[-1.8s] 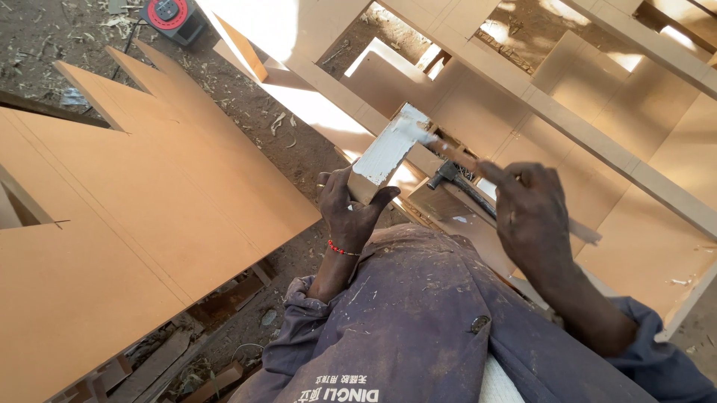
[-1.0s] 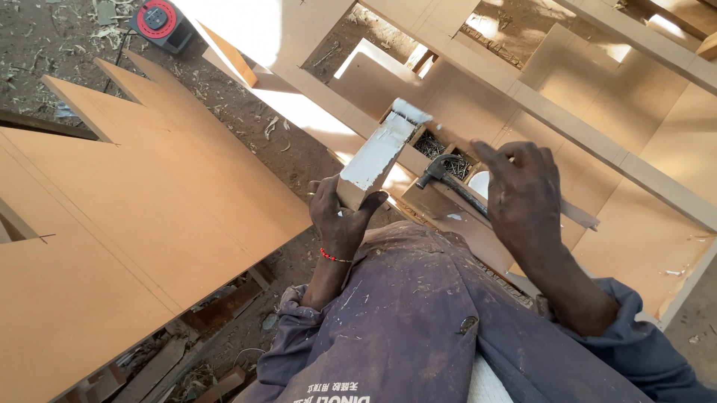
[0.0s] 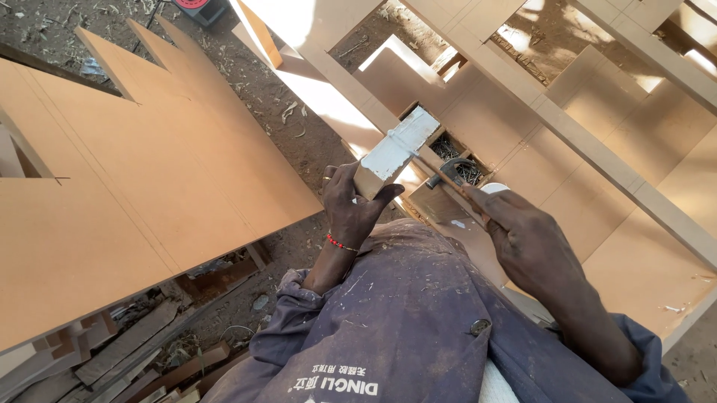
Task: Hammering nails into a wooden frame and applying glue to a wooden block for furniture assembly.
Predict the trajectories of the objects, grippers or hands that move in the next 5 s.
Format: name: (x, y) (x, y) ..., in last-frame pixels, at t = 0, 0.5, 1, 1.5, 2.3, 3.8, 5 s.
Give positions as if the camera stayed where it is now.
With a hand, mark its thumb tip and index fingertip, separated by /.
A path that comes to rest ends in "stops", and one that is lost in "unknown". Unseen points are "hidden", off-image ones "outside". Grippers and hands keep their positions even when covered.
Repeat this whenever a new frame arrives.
wooden block: (395, 153) (397, 155) (397, 158) (405, 157) (403, 163) (360, 159) (320, 123)
wooden glue spreader stick: (470, 201) (467, 212) (469, 194) (478, 195) (565, 208) (500, 208) (500, 208)
metal claw hammer: (476, 201) (476, 201) (476, 201) (476, 201) (476, 201) (463, 193) (478, 223)
left hand: (403, 186)/(369, 170) (405, 188)/(373, 174) (402, 194)/(371, 178) (408, 193)/(379, 174) (410, 198)/(379, 184) (344, 168)/(354, 136) (300, 112)/(313, 104)
right hand: (487, 218)/(464, 183) (485, 235)/(453, 200) (490, 210)/(468, 179) (500, 219)/(480, 189) (576, 226)/(568, 212) (465, 193)/(479, 197) (329, 146)/(339, 120)

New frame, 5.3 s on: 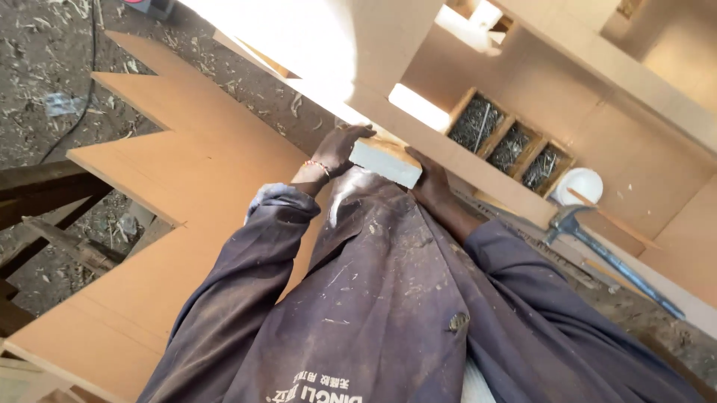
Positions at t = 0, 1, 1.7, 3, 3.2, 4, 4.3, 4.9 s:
wooden block: (385, 158) (387, 161) (389, 132) stops
left hand: (362, 150)/(376, 133) (353, 90)/(353, 109) (351, 90)/(352, 107) (353, 85)/(356, 100) (357, 85)/(357, 100) (361, 96)/(354, 104) stops
right hand: (406, 183)/(410, 154) (399, 169)/(412, 157) (403, 157)/(411, 154) (416, 144)/(420, 131) (418, 141)/(421, 126) (417, 135)/(426, 113) stops

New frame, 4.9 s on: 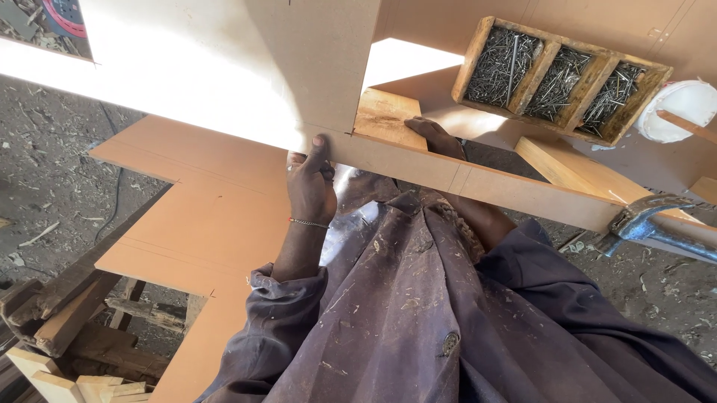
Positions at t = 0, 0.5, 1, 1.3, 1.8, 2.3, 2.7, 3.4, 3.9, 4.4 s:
metal claw hammer: (672, 237) (672, 237) (696, 245) (688, 202) (681, 176) (628, 136) (543, 136) (496, 138) (456, 124) (428, 120)
small steel nail: hidden hidden hidden hidden hidden hidden (373, 196) (355, 151) stops
left hand: (320, 140)/(316, 144) (323, 139)/(320, 145) (317, 139)/(309, 160) (336, 175)/(327, 152) (340, 171)/(341, 167) (461, 210)/(473, 207) (356, 190)/(359, 183) (352, 148)/(353, 144) (354, 151)/(357, 149) (358, 152)/(354, 167)
right hand: (401, 157)/(407, 121) (402, 155)/(407, 124) (610, 250)/(598, 239) (715, 222)/outside (678, 258)/(696, 244) (613, 296)/(628, 286) (549, 322)/(545, 312) (503, 300)/(518, 280) (469, 285)/(491, 267) (449, 254)/(478, 245)

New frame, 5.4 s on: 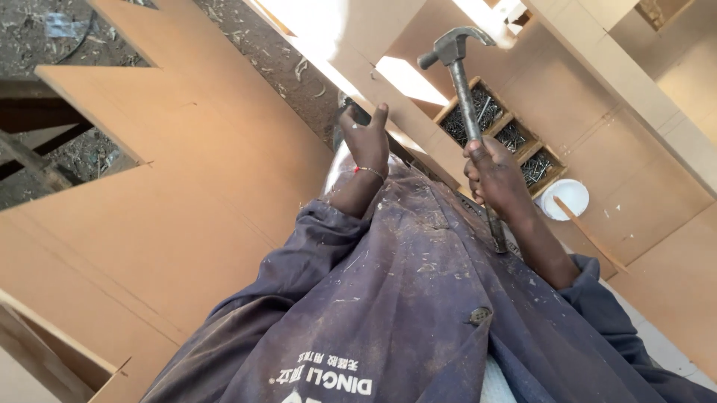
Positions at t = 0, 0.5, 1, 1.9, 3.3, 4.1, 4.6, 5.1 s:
wooden block: (387, 97) (391, 85) stops
metal claw hammer: (468, 112) (457, 93) (450, 81) (433, 90) stops
left hand: (385, 105)/(350, 108) (415, 88)/(372, 102) (401, 96)/(366, 97) stops
right hand: (475, 142)/(466, 157) (469, 121)/(458, 137) (466, 106)/(458, 129) (449, 122)/(446, 140) (443, 134)/(441, 152) stops

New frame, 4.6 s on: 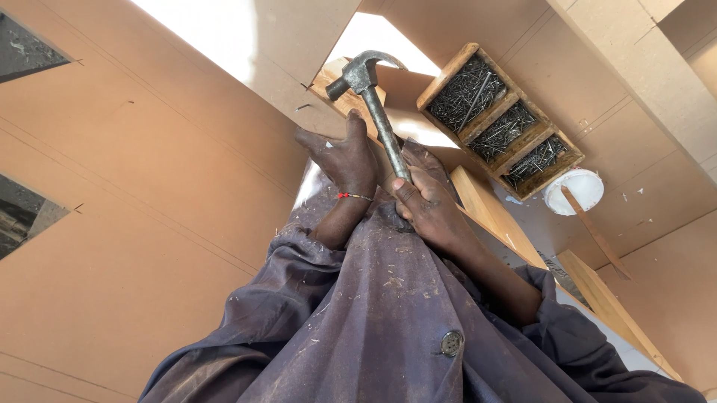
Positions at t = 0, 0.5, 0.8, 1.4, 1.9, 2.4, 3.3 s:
metal claw hammer: (383, 127) (384, 130) (384, 125) (402, 120) (403, 133) (390, 127) (483, 285)
right hand: (393, 178)/(393, 197) (394, 183)/(396, 202) (398, 180)/(400, 203) (410, 173)/(408, 195) (417, 193)/(409, 190) (402, 182)/(406, 201) (403, 345)/(407, 288)

